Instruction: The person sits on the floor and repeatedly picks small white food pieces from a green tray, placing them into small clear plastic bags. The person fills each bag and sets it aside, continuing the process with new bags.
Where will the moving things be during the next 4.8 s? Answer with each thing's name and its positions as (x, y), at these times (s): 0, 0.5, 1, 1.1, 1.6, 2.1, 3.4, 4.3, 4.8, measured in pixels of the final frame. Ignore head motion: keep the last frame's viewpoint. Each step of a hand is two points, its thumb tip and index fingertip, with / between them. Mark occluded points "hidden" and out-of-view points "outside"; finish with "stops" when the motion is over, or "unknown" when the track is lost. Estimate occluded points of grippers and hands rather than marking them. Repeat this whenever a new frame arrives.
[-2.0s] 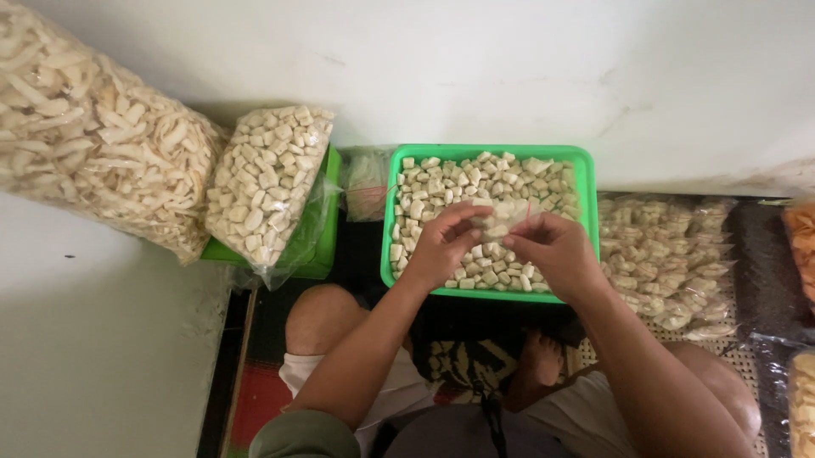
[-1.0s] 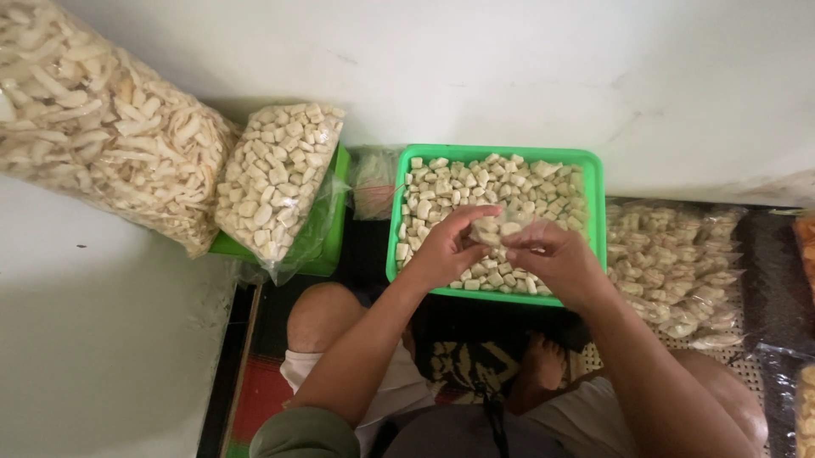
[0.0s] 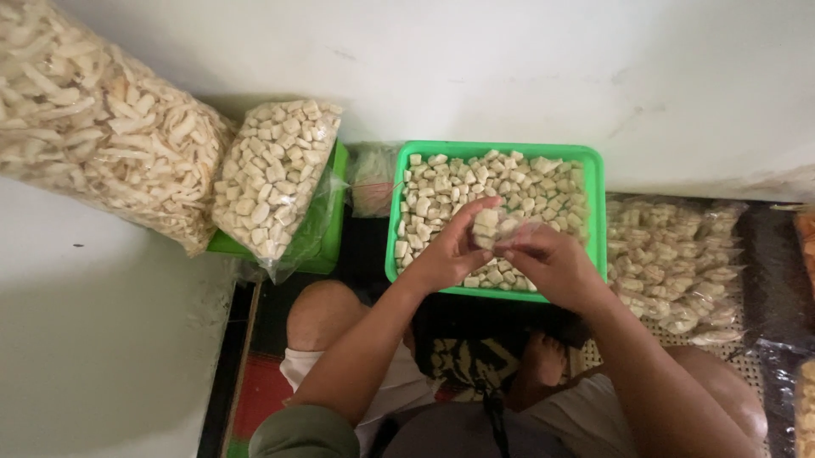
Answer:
left hand: (492, 256)/(500, 200) (488, 243)/(479, 184) (480, 241)/(483, 191) (483, 243)/(486, 197) (484, 236)/(493, 207) (483, 244)/(490, 220) (474, 227)/(482, 215) (467, 214)/(472, 225) (469, 219)/(469, 221)
right hand: (509, 256)/(500, 247) (505, 259)/(492, 243) (532, 235)/(529, 224) (525, 241)/(515, 228) (509, 254)/(505, 231) (514, 241)/(518, 221) (516, 245)/(520, 220) (513, 237)/(522, 232) (509, 240)/(513, 231)

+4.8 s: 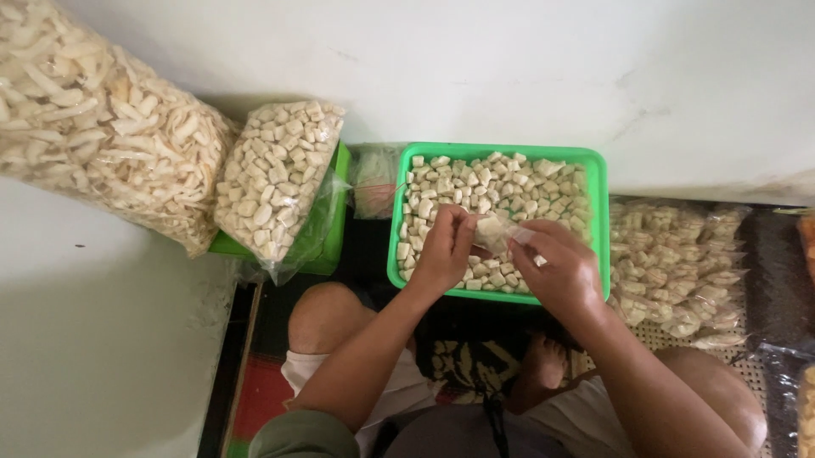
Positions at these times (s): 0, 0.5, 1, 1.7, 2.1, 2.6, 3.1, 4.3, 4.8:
left hand: (472, 220)/(471, 222) (471, 217)/(473, 220) (468, 214)/(472, 220) (492, 246)/(496, 227) (493, 245)/(495, 232) (482, 228)/(504, 227) (479, 225)/(502, 234) (480, 225)/(504, 225) (470, 216)/(493, 210)

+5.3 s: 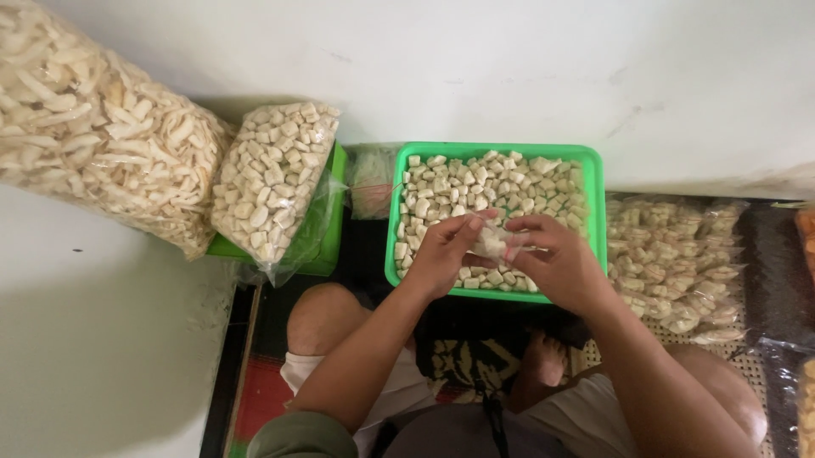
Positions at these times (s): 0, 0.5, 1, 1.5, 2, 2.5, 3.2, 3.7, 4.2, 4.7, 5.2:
small clear zip bag of white food pieces: (494, 242) (488, 238) (486, 236) (485, 238) (484, 246) (481, 247) (479, 245) (478, 243) (470, 232) (460, 224) (446, 218)
left hand: (475, 219)/(496, 216) (485, 239)/(497, 215) (485, 259)/(492, 211) (485, 258)/(492, 224) (490, 271)/(500, 232) (489, 264)/(502, 235) (491, 268)/(498, 234) (488, 263)/(494, 233) (478, 246)/(483, 226) (464, 238)/(457, 211) (450, 229)/(442, 207)
right hand: (509, 253)/(506, 245) (507, 253)/(505, 245) (520, 254)/(509, 251) (524, 249)/(508, 239) (522, 251)/(510, 246) (504, 267)/(499, 255) (507, 260)/(506, 249) (510, 257)/(499, 245) (553, 223)/(550, 220) (537, 231)/(533, 227) (488, 232)/(498, 231)

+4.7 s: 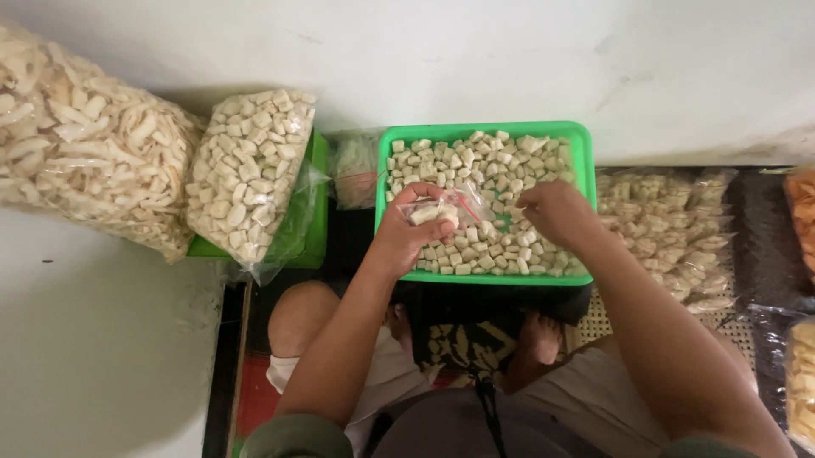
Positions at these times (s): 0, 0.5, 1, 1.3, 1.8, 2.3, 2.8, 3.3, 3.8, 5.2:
small clear zip bag of white food pieces: (446, 210) (432, 205) (418, 205) (418, 205) (420, 207) (418, 207) (423, 205) (429, 206) (428, 207) (461, 226)
left hand: (451, 224)/(443, 197) (436, 216)/(427, 193) (422, 219)/(415, 192) (426, 219)/(418, 192) (425, 221)/(418, 194) (424, 220)/(417, 194) (429, 219)/(421, 192) (436, 218)/(428, 191) (434, 220)/(426, 192) (467, 243)/(470, 207)
right hand: (526, 211)/(521, 207) (477, 216)/(486, 214) (504, 202)/(509, 199) (505, 202)/(503, 196) (479, 209)/(480, 201) (486, 229)/(489, 216) (497, 223)/(481, 208) (478, 237)/(474, 226) (483, 219)/(483, 209) (488, 230)/(489, 218)

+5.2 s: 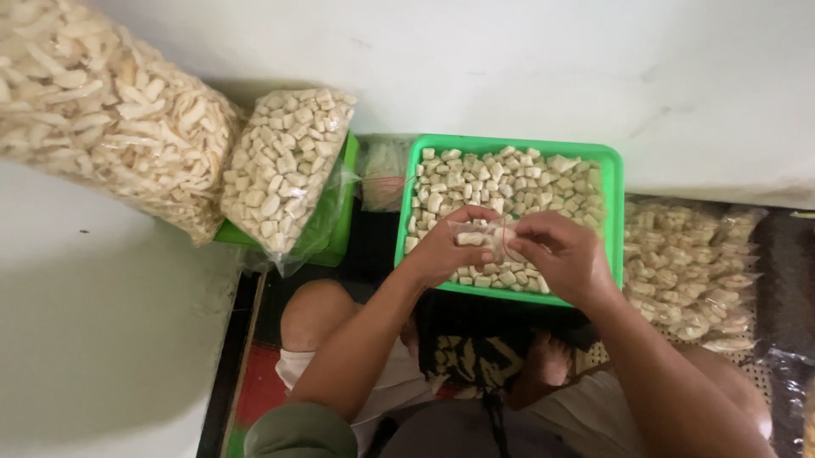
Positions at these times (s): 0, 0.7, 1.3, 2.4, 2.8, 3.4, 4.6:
small clear zip bag of white food pieces: (485, 238) (485, 235) (491, 246) (494, 252) (495, 247) stops
left hand: (490, 255)/(496, 220) (491, 252)/(494, 221) (492, 265)/(500, 226) (486, 241)/(493, 230) (481, 237)/(486, 231) (482, 242)/(489, 231) (471, 211)/(480, 217)
right hand: (513, 245)/(515, 232) (511, 240)/(514, 233) (518, 247)/(515, 198) (513, 251)/(511, 238) (516, 253)/(510, 233) stops

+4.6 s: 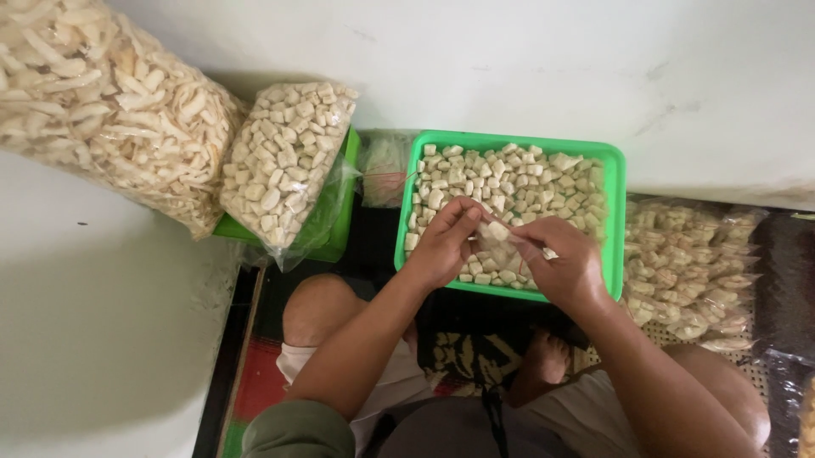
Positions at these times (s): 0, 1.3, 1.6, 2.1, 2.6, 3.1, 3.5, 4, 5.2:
small clear zip bag of white food pieces: (497, 239) (505, 249) (504, 252) (506, 240) (491, 228) (491, 238) (487, 233) (488, 234) (465, 214)
left hand: (473, 209)/(482, 215) (498, 245)/(503, 221) (501, 255)/(507, 228) (490, 244)/(495, 215) (474, 226)/(479, 201) (487, 249)/(498, 218) (474, 230)/(485, 207) (480, 235)/(491, 212) (459, 224)/(454, 196)
right hand: (514, 239)/(516, 230) (515, 245)/(518, 225) (512, 246)/(516, 237) (526, 238)/(531, 218) (521, 240)/(517, 225) (508, 251)/(491, 228) (512, 260)/(508, 237) (508, 250)/(505, 240) (528, 215)/(524, 211)

